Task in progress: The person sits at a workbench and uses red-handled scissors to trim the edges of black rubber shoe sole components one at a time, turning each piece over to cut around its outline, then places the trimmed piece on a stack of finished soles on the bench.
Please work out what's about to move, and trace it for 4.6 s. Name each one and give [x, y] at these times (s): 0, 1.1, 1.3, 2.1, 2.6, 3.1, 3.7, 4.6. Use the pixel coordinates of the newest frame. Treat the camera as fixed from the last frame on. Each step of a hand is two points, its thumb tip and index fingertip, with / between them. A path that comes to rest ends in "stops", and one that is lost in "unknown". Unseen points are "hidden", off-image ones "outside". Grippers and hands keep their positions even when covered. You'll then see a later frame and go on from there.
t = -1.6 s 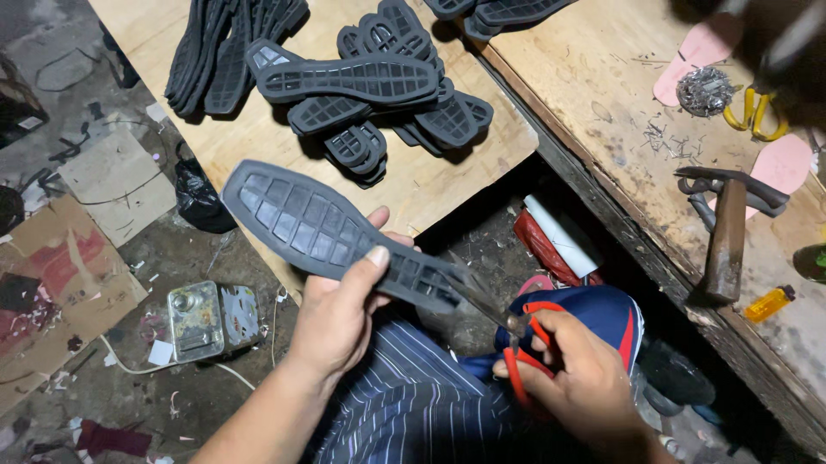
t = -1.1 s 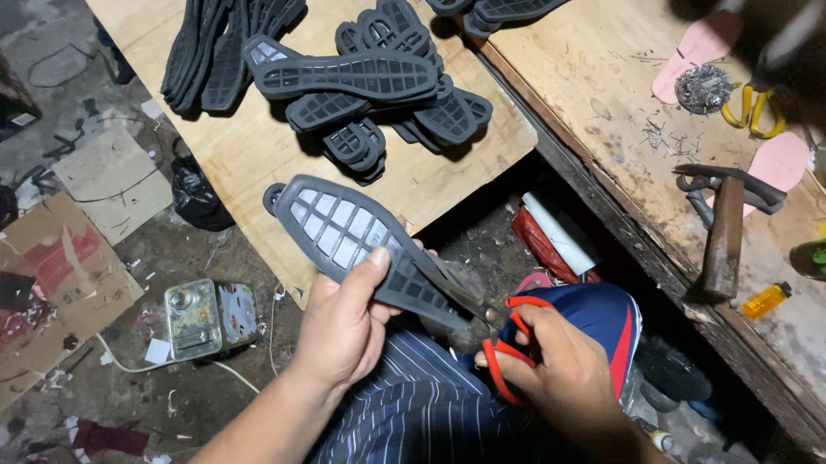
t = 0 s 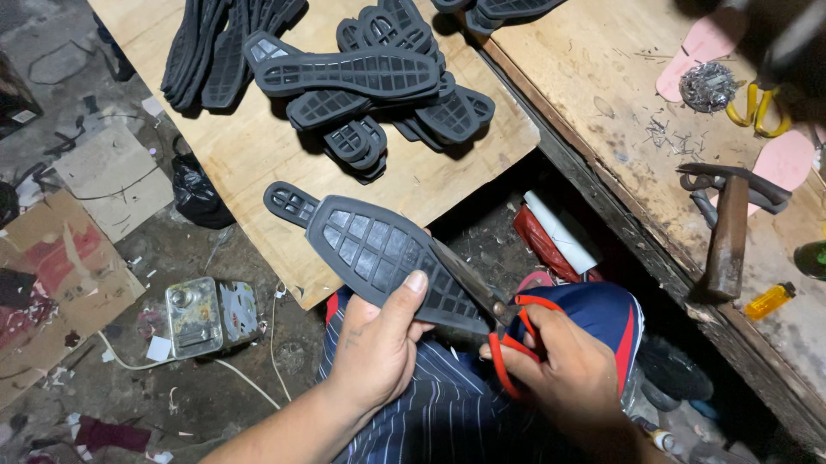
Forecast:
red-handled scissors: [501, 316] [506, 314] [507, 311] [504, 306] [507, 306] [512, 306] [524, 299] [530, 300]
black rubber shoe sole: [400, 268] [418, 275] [417, 274] [427, 288] [427, 291] [438, 295] [453, 297] [446, 302]
left hand: [414, 281]/[425, 251] [433, 290]/[452, 276] [400, 264]/[434, 260] [417, 278]/[449, 286] [399, 261]/[438, 271] [413, 268]/[453, 279] [433, 274]/[471, 280] [426, 279]/[463, 280]
right hand: [484, 353]/[520, 313] [494, 351]/[518, 307] [494, 355]/[526, 306] [499, 343]/[529, 304] [497, 344]/[531, 305] [502, 345]/[540, 305] [517, 339]/[555, 296] [514, 340]/[555, 298]

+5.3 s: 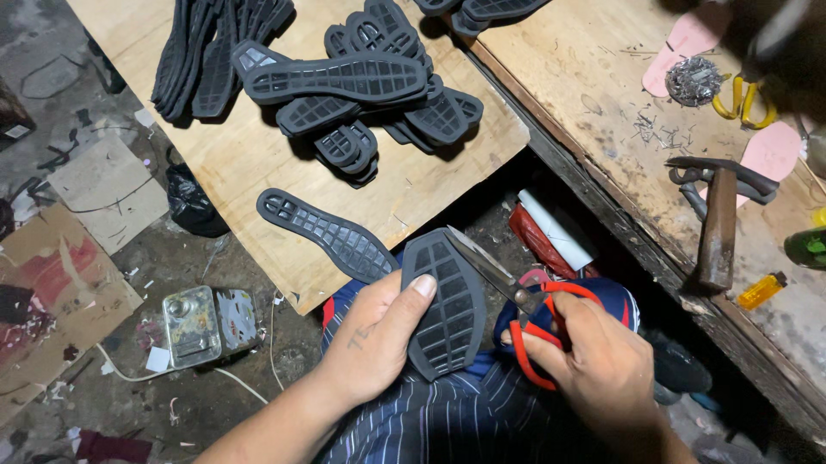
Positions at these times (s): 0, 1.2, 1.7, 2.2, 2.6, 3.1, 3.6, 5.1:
red-handled scissors: [523, 299] [541, 313] [536, 321] [590, 284] [571, 302] [535, 328] [531, 326] [525, 334]
black rubber shoe sole: [444, 303] [419, 314] [419, 330] [474, 332] [446, 304] [374, 275] [377, 276] [384, 282]
left hand: [423, 281]/[461, 284] [420, 293]/[430, 283] [426, 311]/[437, 310] [468, 337]/[440, 315] [453, 324]/[462, 258] [395, 288]/[385, 228] [397, 287]/[388, 229] [408, 303]/[409, 248]
right hand: [519, 338]/[555, 298] [540, 354]/[569, 309] [538, 359]/[565, 320] [537, 337]/[545, 302] [527, 368]/[531, 321] [520, 370]/[557, 319] [517, 371]/[548, 321] [523, 370]/[546, 330]

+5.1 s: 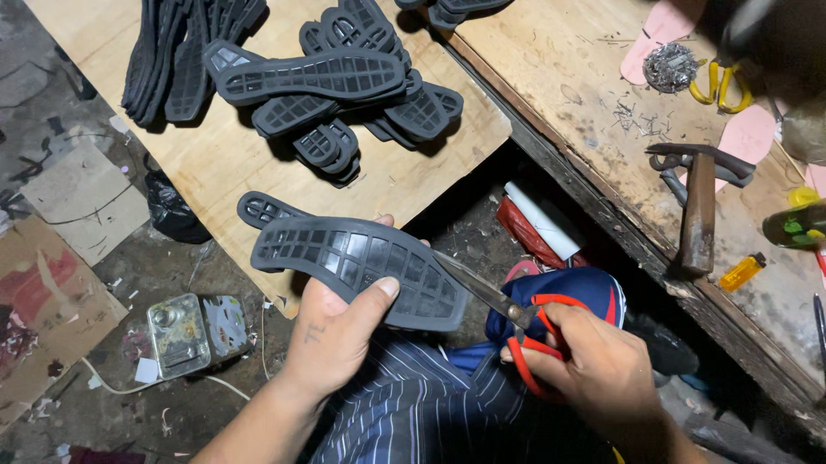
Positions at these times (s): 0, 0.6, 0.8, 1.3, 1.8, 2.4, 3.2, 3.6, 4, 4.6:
red-handled scissors: [518, 316] [515, 314] [515, 311] [516, 308] [523, 309] [496, 316] [495, 313] [498, 312] [516, 308] [491, 324]
black rubber shoe sole: [361, 264] [374, 274] [382, 275] [390, 276] [365, 260] [374, 271] [384, 276] [390, 275] [371, 260] [355, 265]
left hand: [388, 285]/[388, 227] [413, 307]/[387, 221] [414, 306]/[391, 218] [419, 311]/[408, 222] [380, 259]/[370, 207] [390, 272]/[378, 217] [404, 282]/[396, 224] [412, 287]/[408, 229] [358, 253]/[388, 223] [333, 225]/[373, 219]
right hand: [517, 354]/[539, 310] [515, 354]/[538, 306] [515, 353]/[538, 307] [512, 351]/[535, 303] [511, 351]/[538, 300] [492, 356]/[513, 307] [491, 351]/[513, 307] [490, 351]/[512, 303] [510, 345]/[529, 311] [488, 366]/[497, 327]

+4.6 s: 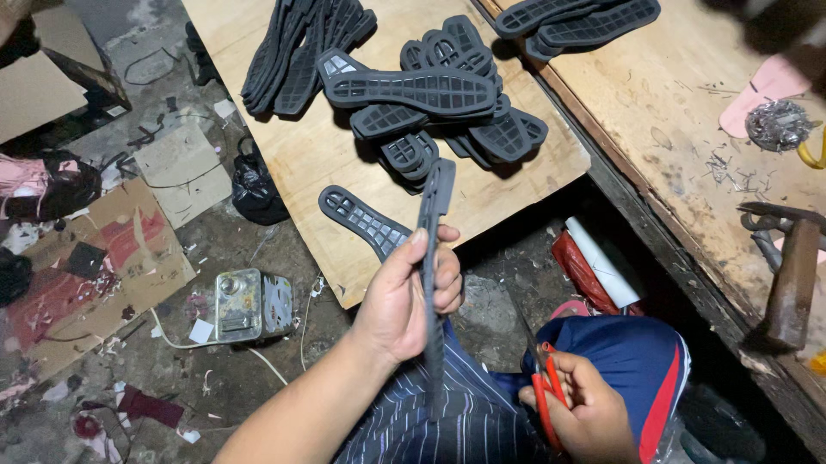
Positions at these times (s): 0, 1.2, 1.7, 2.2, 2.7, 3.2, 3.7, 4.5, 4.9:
red-handled scissors: [538, 354] [559, 351] [541, 323] [543, 318] [544, 319] [543, 322] [544, 322] [558, 314] [571, 310]
black rubber shoe sole: [431, 271] [472, 285] [485, 293] [490, 292] [493, 296] [490, 299] [493, 303] [499, 303] [499, 300]
left hand: [419, 231]/[454, 232] [449, 265]/[464, 235] [477, 298]/[468, 250] [478, 293]/[474, 249] [488, 299]/[481, 249] [480, 304]/[475, 254] [485, 308]/[479, 265] [489, 312]/[490, 258] [484, 303]/[493, 258]
right hand: [529, 396]/[544, 359] [529, 386]/[565, 347] [526, 359]/[569, 330] [526, 358]/[570, 324] [532, 356]/[573, 323] [532, 360]/[568, 332] [531, 357]/[571, 332] [548, 353]/[587, 322] [554, 350]/[600, 319]

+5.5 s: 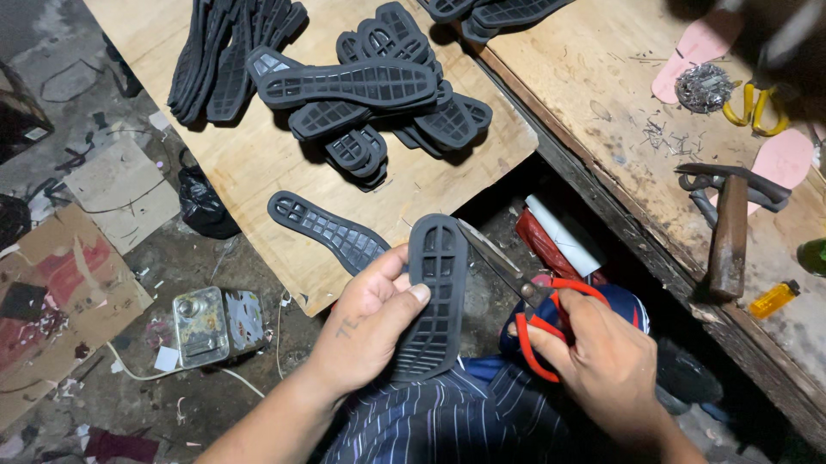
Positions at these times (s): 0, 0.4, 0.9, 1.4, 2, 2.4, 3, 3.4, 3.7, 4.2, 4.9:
red-handled scissors: [529, 293] [535, 291] [528, 301] [526, 303] [531, 306] [535, 306] [532, 321] [532, 318] [536, 324] [533, 335] [582, 304]
black rubber shoe sole: [434, 299] [424, 307] [417, 311] [417, 316] [411, 320] [411, 316] [386, 332] [381, 319] [329, 231] [314, 248] [314, 248]
black rubber shoe sole: [348, 82] [348, 82] [348, 82] [348, 82] [348, 82] [348, 82] [348, 82] [348, 82] [348, 82] [348, 82] [368, 174]
left hand: [423, 292]/[445, 253] [418, 295]/[441, 254] [411, 296]/[437, 260] [413, 300]/[441, 263] [410, 306]/[439, 266] [406, 308]/[440, 269] [384, 319]/[431, 294] [399, 302]/[422, 279] [309, 205]/[303, 197] [298, 135]/[258, 89] [309, 163]/[286, 84]
right hand: [528, 330]/[561, 295] [525, 330]/[565, 290] [526, 341]/[556, 303] [523, 342]/[555, 304] [535, 344]/[561, 306] [531, 341]/[562, 298] [535, 354]/[561, 316] [527, 352]/[557, 319] [528, 359]/[555, 324] [520, 368]/[535, 339] [562, 330]/[558, 297]

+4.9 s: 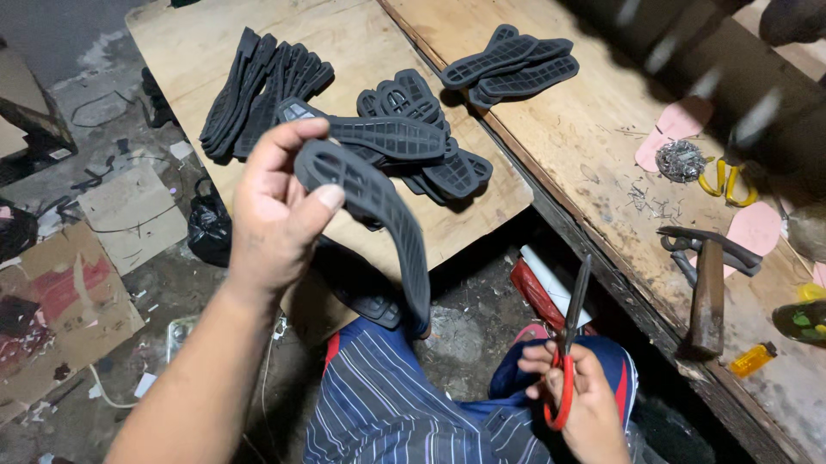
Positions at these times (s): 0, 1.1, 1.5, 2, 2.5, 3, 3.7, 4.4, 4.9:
red-handled scissors: [567, 342] [505, 366] [509, 371] [510, 375] [511, 375] [513, 373] [512, 374] [512, 373] [517, 371]
black rubber shoe sole: [381, 206] [407, 320] [410, 328] [409, 331] [410, 329] [418, 332] [424, 333] [433, 338] [447, 346]
left hand: [334, 192]/[320, 128] [388, 328]/[416, 270] [391, 328]/[415, 272] [382, 327]/[411, 272] [387, 334]/[415, 278] [402, 334]/[428, 281] [412, 348]/[428, 290] [429, 366]/[440, 304] [424, 369]/[425, 276]
right hand: [547, 365]/[545, 334] [490, 419]/[515, 365] [499, 420]/[526, 364] [503, 426]/[528, 370] [504, 423]/[530, 368] [505, 417]/[535, 366] [503, 421]/[530, 368] [503, 422]/[533, 371] [507, 413]/[537, 369]

